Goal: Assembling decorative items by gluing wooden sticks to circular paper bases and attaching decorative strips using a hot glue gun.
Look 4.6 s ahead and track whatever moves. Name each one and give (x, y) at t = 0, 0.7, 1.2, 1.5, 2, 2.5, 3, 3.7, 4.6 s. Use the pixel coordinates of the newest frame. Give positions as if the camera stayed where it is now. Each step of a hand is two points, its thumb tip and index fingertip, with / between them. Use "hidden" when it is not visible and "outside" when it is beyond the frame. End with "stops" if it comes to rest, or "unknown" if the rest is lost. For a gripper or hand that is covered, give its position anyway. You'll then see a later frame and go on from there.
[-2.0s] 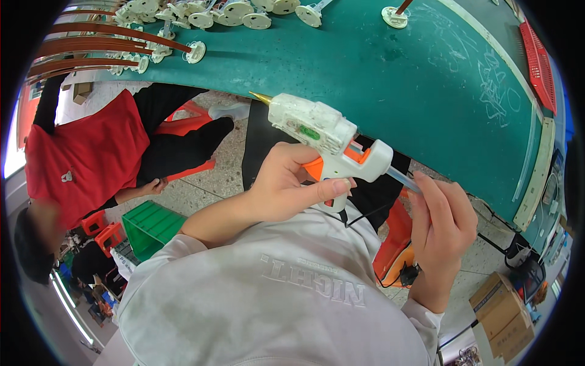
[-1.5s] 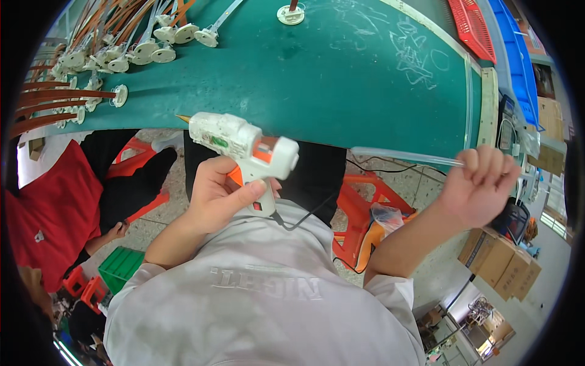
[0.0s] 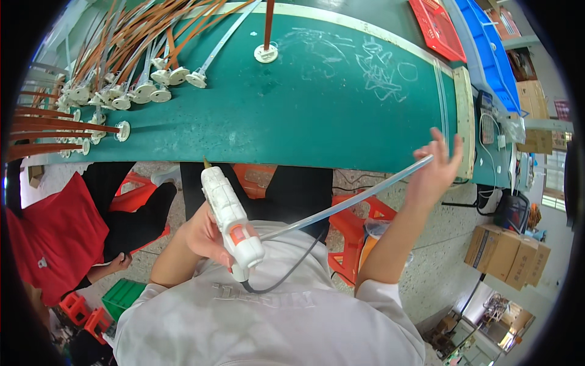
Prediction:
white hot glue gun: (231, 220) (230, 224) (220, 217) (245, 196) (255, 216) (238, 222) (247, 214) (248, 185) (248, 190)
translucent glue stick: (352, 200) (366, 210) (350, 186) (438, 185) (366, 192) (343, 198) (356, 203) (359, 209) (352, 211)
left hand: (225, 261)/(248, 243) (228, 263)/(247, 244) (227, 257)/(249, 239) (251, 237)/(275, 189) (257, 260)/(272, 230) (239, 264)/(264, 239) (252, 256)/(269, 232) (272, 222)/(277, 200) (274, 225)/(278, 200)
right hand: (448, 143)/(441, 136) (464, 152)/(454, 156) (390, 175)/(393, 169) (390, 173)/(388, 178) (342, 179)/(326, 209) (440, 171)/(430, 170) (288, 224)/(283, 215) (335, 203)/(338, 194) (342, 208)/(336, 198)

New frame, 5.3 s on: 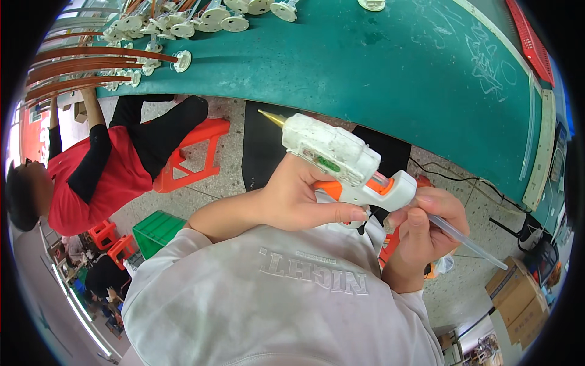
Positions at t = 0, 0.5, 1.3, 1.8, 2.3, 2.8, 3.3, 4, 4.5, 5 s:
white hot glue gun: (343, 161) (349, 165) (348, 149) (471, 168) (501, 187) (494, 189) (425, 129) (414, 123) (412, 124) (417, 124)
translucent glue stick: (443, 225) (446, 223) (441, 206) (464, 255) (472, 257) (465, 271) (454, 229) (443, 217) stops
brown stick on round white base: (372, 4) (372, 4) (372, 4) (372, 4) (372, 4) (376, 38) (379, 63) stops
left hand: (359, 220)/(374, 184) (364, 221)/(375, 189) (366, 209)/(378, 179) (442, 199)/(439, 177) (378, 42)/(363, 21) (380, 48)/(379, 12) (378, 77)/(376, 48) stops
right hand: (409, 214)/(417, 197) (412, 212)/(419, 195) (412, 203)/(424, 161) (443, 220)/(433, 129) (471, 206)/(472, 144) (447, 186)/(457, 162) (401, 143)/(398, 139) (389, 138)/(389, 136) (386, 138)/(388, 144) (391, 140)/(392, 139)

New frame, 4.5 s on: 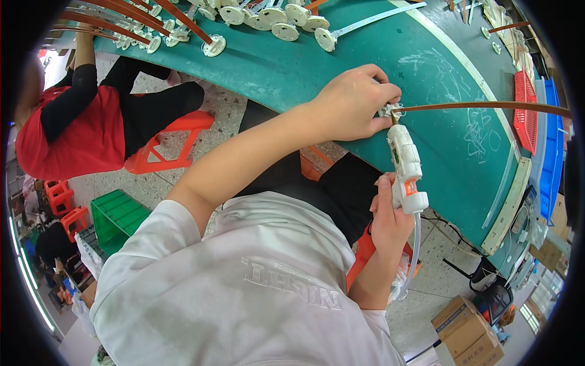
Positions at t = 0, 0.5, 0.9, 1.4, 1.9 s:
left hand: (384, 120)/(396, 99) (386, 121)/(396, 100) (387, 121)/(396, 100) (384, 119)/(404, 92) (382, 118)/(408, 89)

